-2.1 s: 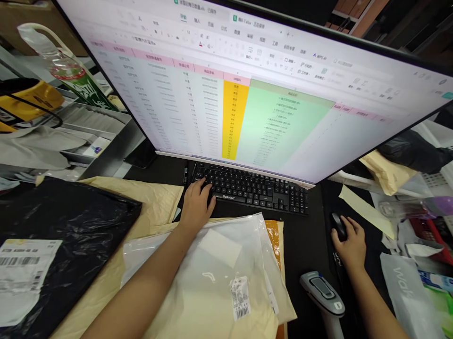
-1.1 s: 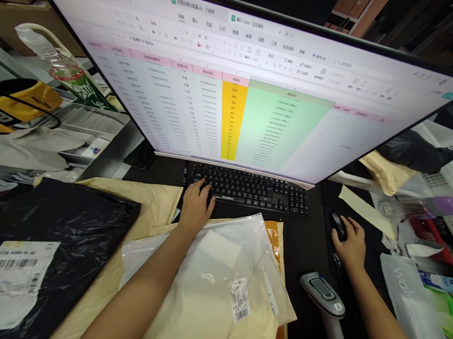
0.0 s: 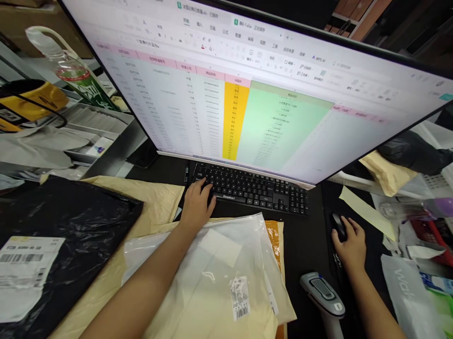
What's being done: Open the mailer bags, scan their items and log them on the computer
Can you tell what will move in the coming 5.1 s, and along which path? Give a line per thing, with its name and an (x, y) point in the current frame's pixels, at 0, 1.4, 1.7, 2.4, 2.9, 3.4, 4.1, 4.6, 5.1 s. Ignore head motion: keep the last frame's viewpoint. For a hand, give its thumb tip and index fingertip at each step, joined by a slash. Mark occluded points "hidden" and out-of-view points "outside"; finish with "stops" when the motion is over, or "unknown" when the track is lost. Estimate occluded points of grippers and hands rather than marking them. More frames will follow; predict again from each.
translucent zip bag with cream garment: (211, 282) (213, 283) (214, 310) outside outside outside outside outside (225, 315)
left hand: (213, 195)/(214, 184) (209, 249)/(207, 225) (211, 272)/(212, 257) outside outside outside outside (217, 290)/(218, 275) (222, 254)/(218, 252)
right hand: (334, 230)/(341, 217) (333, 229)/(340, 218) (332, 229)/(341, 218) (335, 231)/(350, 220) (338, 233)/(345, 219) (337, 233)/(344, 221) (337, 233)/(346, 220) (337, 232)/(344, 222) (335, 231)/(342, 221)

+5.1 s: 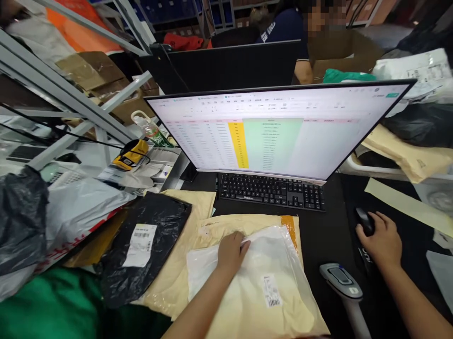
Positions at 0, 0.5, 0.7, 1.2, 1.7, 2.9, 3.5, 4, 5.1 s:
translucent zip bag with cream garment: (251, 284) (248, 273) (249, 274) (248, 275) (247, 275) (252, 262) (247, 271) stops

